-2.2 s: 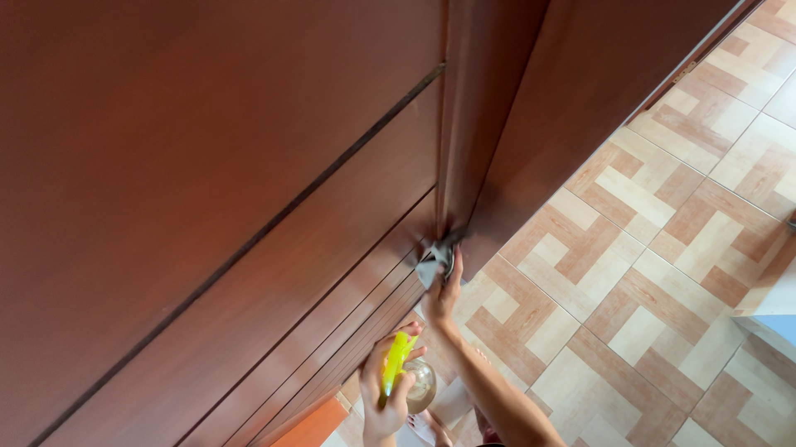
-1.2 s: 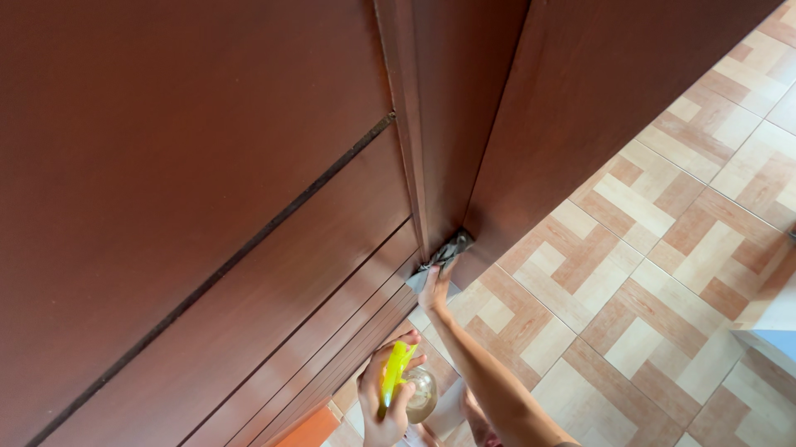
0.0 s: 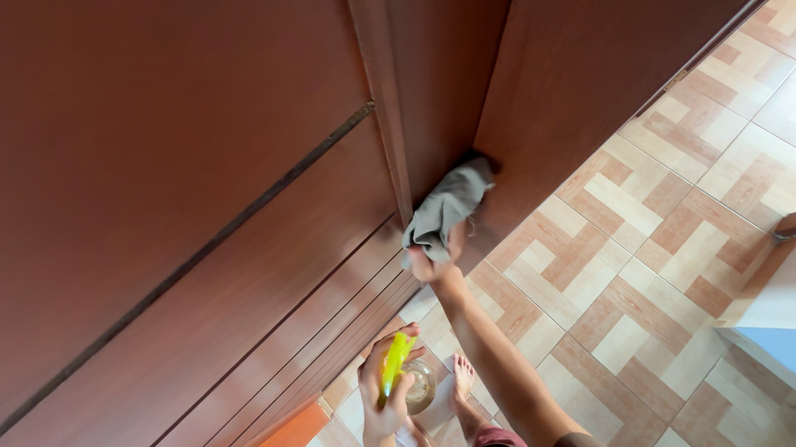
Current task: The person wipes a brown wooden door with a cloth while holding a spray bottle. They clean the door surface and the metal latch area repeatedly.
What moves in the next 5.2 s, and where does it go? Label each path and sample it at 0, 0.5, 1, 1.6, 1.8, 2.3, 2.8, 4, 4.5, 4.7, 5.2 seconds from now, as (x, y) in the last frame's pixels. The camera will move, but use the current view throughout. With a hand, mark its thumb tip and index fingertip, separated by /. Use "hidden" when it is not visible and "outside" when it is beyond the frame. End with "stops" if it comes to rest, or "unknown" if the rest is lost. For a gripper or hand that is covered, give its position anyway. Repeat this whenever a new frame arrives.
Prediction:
grey cleaning cloth: (448, 206) (436, 258) (440, 252) (435, 257) (453, 242) (482, 196) (466, 252) (436, 270) (437, 253) (421, 272) (436, 253)
clear spray bottle with yellow nozzle: (407, 375) (400, 386) (397, 381) (395, 377) (394, 377) (398, 379) (393, 384) (399, 380) (392, 384) (389, 387) (386, 388)
left hand: (407, 374)/(405, 335) (399, 385)/(398, 347) (396, 382)/(393, 343) (397, 374)/(395, 337) (396, 375)/(396, 337) (397, 377)/(401, 337) (393, 382)/(394, 343) (398, 378)/(396, 338) (390, 382)/(389, 342) (389, 384)/(384, 343) (385, 386)/(384, 347)
right hand: (420, 256)/(444, 216) (426, 265)/(450, 252) (436, 256)/(443, 246) (452, 244)/(442, 246) (464, 251)/(453, 240) (453, 222)/(456, 198) (457, 262)/(448, 247) (481, 257)/(471, 248) (446, 250)/(435, 243) (430, 271)/(419, 267) (467, 241)/(449, 235)

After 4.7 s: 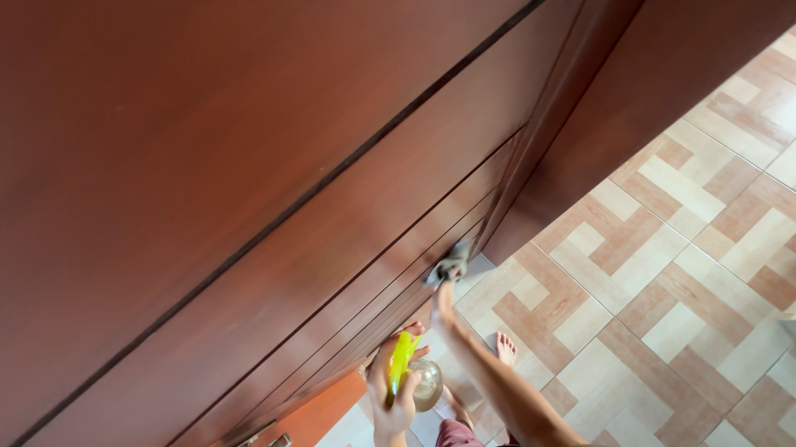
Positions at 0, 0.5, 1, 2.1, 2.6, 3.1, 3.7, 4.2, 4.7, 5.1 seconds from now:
grey cleaning cloth: (450, 266) (466, 246) (450, 261) (430, 267) (408, 281) (422, 242) (320, 292) (346, 304) (403, 329) (376, 312)
clear spray bottle with yellow nozzle: (413, 375) (410, 376) (401, 384) (410, 385) (412, 385) (410, 400) (403, 432) (400, 440) (407, 432) (406, 427)
left hand: (413, 372)/(409, 332) (409, 374)/(409, 335) (401, 380)/(404, 340) (410, 382)/(406, 342) (410, 383)/(400, 342) (406, 398)/(396, 357) (402, 435)/(380, 391) (400, 442)/(372, 400) (402, 432)/(376, 394) (405, 430)/(380, 389)
right hand: (459, 265)/(448, 261) (498, 236)/(480, 229) (441, 269)/(464, 250) (425, 267)/(436, 253) (415, 265)/(419, 255) (424, 247)/(427, 223) (332, 324)/(312, 338) (354, 324)/(330, 327) (403, 321)/(385, 333) (380, 278)/(378, 279)

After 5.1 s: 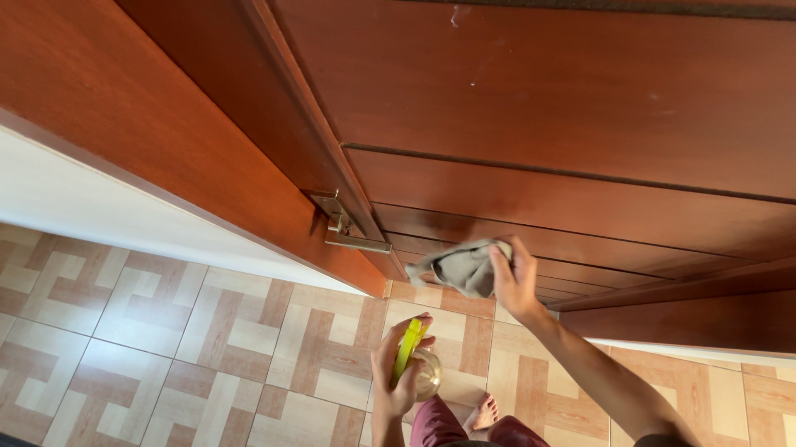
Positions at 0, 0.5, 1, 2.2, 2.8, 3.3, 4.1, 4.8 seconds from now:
grey cleaning cloth: (464, 267) (441, 219) (450, 252) (472, 259) (456, 268) (355, 263) (385, 304) (384, 310)
clear spray bottle with yellow nozzle: (415, 363) (414, 367) (421, 369) (430, 346) (419, 350) (336, 352) (310, 355) (319, 351)
left hand: (413, 363)/(423, 321) (410, 368)/(420, 323) (417, 370)/(427, 327) (426, 347)/(438, 306) (417, 350)/(431, 309) (333, 352)/(344, 309) (308, 352)/(325, 312) (319, 342)/(321, 300)
right hand: (494, 247)/(490, 246) (438, 244)/(434, 224) (418, 265)/(398, 249) (488, 275)/(478, 266) (486, 281)/(461, 261) (384, 284)/(360, 252) (350, 299)/(386, 290) (345, 298)/(369, 292)

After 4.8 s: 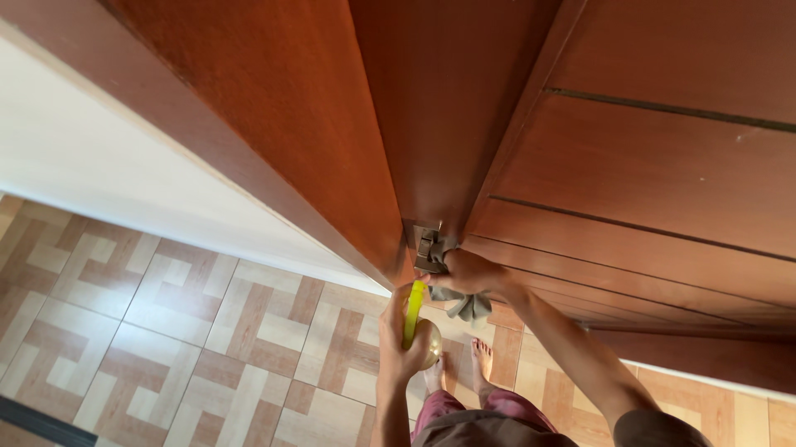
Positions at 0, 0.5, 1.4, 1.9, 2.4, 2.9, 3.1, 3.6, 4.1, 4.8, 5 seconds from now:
grey cleaning cloth: (460, 298) (447, 257) (438, 233) (455, 235) (450, 234) (438, 231) (444, 231) (461, 236) (464, 232) (466, 240) (464, 242)
clear spray bottle with yellow nozzle: (419, 330) (448, 323) (435, 338) (434, 336) (436, 333) (418, 322) (407, 320) (394, 320) (398, 322) stops
left hand: (418, 323)/(422, 282) (442, 311)/(438, 279) (430, 340)/(419, 297) (429, 337)/(421, 295) (434, 334)/(426, 291) (416, 323)/(413, 279) (406, 320)/(408, 278) (393, 319)/(404, 279) (396, 321)/(412, 281) stops
right hand: (424, 284)/(443, 280) (440, 264)/(454, 259) (417, 263)/(413, 231) (416, 277)/(420, 239) (422, 291)/(424, 246) (432, 256)/(444, 223) (434, 248)/(463, 222) (473, 242)/(481, 228) (458, 232)/(461, 208) (468, 253)/(472, 251) (469, 257)/(474, 255)

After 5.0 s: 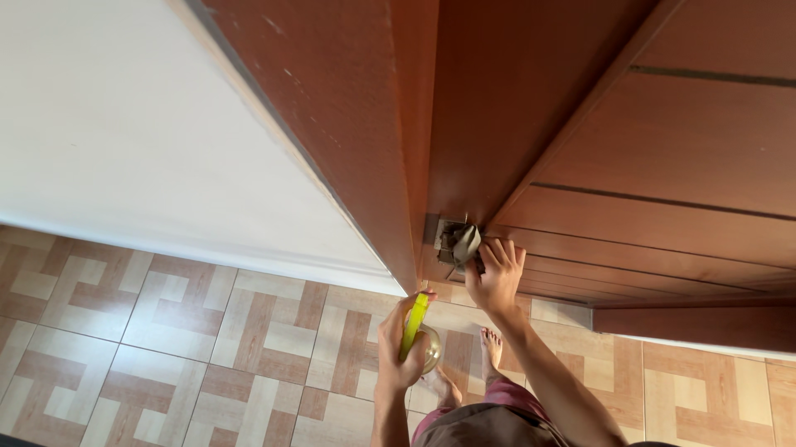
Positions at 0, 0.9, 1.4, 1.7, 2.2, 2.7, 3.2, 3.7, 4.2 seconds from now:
grey cleaning cloth: (466, 246) (507, 281) (488, 275) (508, 300) (484, 295) (469, 259) (454, 260) (435, 281) (438, 266)
clear spray bottle with yellow nozzle: (420, 339) (421, 348) (419, 351) (418, 349) (420, 350) (419, 356) stops
left hand: (417, 338)/(426, 296) (419, 348)/(428, 303) (417, 350)/(426, 306) (418, 349)/(425, 306) (419, 349)/(426, 307) (416, 357)/(424, 313) (415, 352)/(422, 307) (418, 354)/(425, 309) (416, 356)/(424, 313)
right hand: (474, 260)/(479, 257) (518, 272)/(534, 267) (509, 272)/(490, 267) (513, 302)/(506, 285) (485, 296)/(499, 280) (472, 268)/(470, 250) (456, 269)/(453, 260) (449, 292)/(446, 266) (446, 275)/(445, 249)

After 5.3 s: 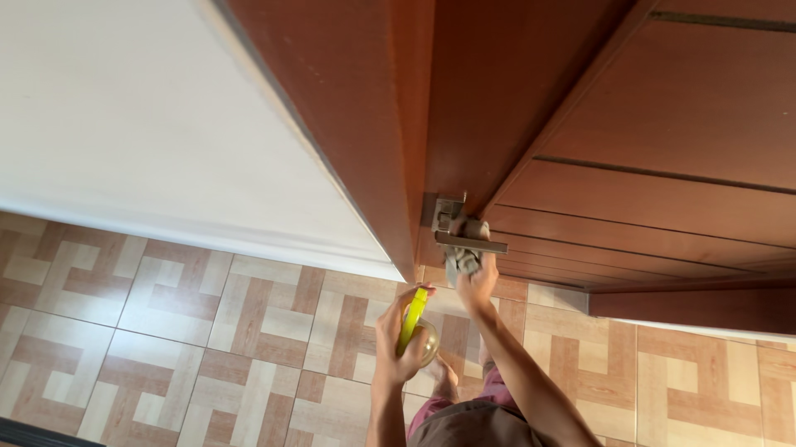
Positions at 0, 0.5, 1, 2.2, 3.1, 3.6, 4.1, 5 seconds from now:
grey cleaning cloth: (466, 251) (458, 235) (449, 253) (464, 214) (446, 270) (433, 265) (385, 247) (380, 254)
clear spray bottle with yellow nozzle: (418, 334) (424, 332) (422, 330) (426, 331) (406, 340) (425, 357) (397, 372) (384, 376)
left hand: (416, 332)/(426, 290) (424, 330)/(432, 286) (423, 329)/(431, 288) (424, 330)/(432, 289) (406, 337)/(390, 302) (419, 346)/(400, 308) (388, 366)/(367, 325) (380, 380)/(370, 333)
right hand: (477, 253)/(481, 232) (463, 249)/(462, 218) (468, 263)/(453, 236) (448, 241)/(442, 215) (468, 281)/(452, 267) (453, 268)/(453, 251) (402, 243)/(405, 231) (378, 290)/(365, 262)

